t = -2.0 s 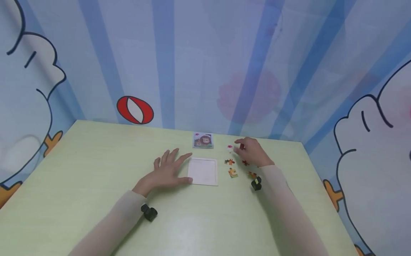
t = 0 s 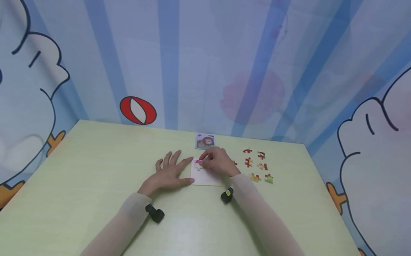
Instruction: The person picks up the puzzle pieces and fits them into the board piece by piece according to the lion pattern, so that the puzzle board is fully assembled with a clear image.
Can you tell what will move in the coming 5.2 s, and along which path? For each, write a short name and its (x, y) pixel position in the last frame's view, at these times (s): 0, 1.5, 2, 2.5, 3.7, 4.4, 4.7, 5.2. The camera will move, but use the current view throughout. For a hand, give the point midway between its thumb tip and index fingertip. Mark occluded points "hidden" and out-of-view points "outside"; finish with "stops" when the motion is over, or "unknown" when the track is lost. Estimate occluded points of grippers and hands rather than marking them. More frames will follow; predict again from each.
white puzzle piece with red mane top: (247, 150) (247, 150) (247, 150) (247, 150) (226, 156) (208, 163) stops
right hand: (200, 159) (198, 157) (219, 147) (244, 145) (226, 152) (209, 158) stops

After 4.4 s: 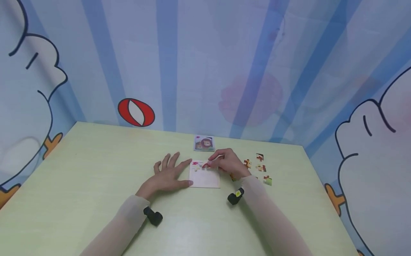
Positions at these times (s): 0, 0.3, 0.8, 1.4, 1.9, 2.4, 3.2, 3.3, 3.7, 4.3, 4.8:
right hand: (208, 160) (206, 161) (206, 161) (207, 160) (208, 159) (222, 153) (248, 151) (250, 152) (255, 153) (255, 153) (254, 148)

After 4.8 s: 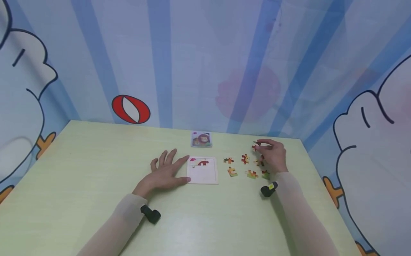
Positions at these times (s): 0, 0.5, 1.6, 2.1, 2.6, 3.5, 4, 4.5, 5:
puzzle piece with dark corner and red mane: (256, 146) (241, 148) (212, 162) stops
green and orange puzzle piece: (229, 160) (229, 160) (229, 160) (229, 160) (229, 160) (229, 160) (228, 160) (228, 157) (219, 153)
right hand: (252, 143) (238, 145) (211, 157) (209, 157) (210, 157) (225, 150) (226, 157) (227, 154) (219, 150)

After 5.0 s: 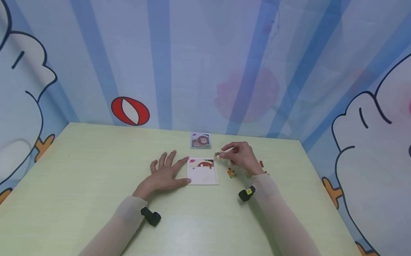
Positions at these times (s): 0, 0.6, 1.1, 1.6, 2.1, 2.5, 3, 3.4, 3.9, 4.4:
green and orange puzzle piece: (219, 154) (204, 165) (198, 169) (195, 171) stops
right hand: (219, 151) (205, 158) (199, 162) (196, 163) (196, 164) (197, 164) (198, 161) (212, 154) (232, 153) (242, 154)

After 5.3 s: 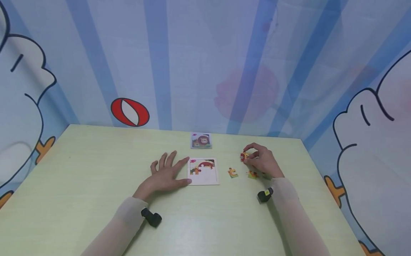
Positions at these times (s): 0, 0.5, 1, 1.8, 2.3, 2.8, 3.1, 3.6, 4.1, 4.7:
red and yellow lion face puzzle piece: (245, 156) (235, 157) (222, 162) (209, 168) (204, 170) stops
right hand: (241, 153) (232, 154) (220, 159) (208, 162) (202, 164) (202, 164) (204, 164) (209, 160) (226, 157) (246, 155)

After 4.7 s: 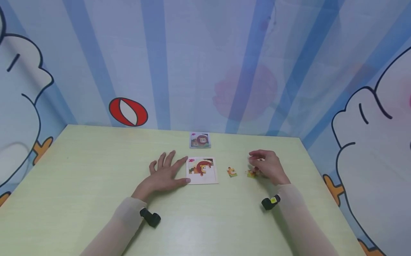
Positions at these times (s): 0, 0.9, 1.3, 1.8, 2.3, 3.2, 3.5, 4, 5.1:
yellow, red and white puzzle piece: hidden (258, 162) (258, 161) (254, 159) (245, 161) (223, 165) (214, 167) (210, 169) (208, 169)
right hand: (245, 155) (256, 159) (256, 159) (253, 157) (244, 157) (224, 160) (216, 162) (211, 163) (209, 163)

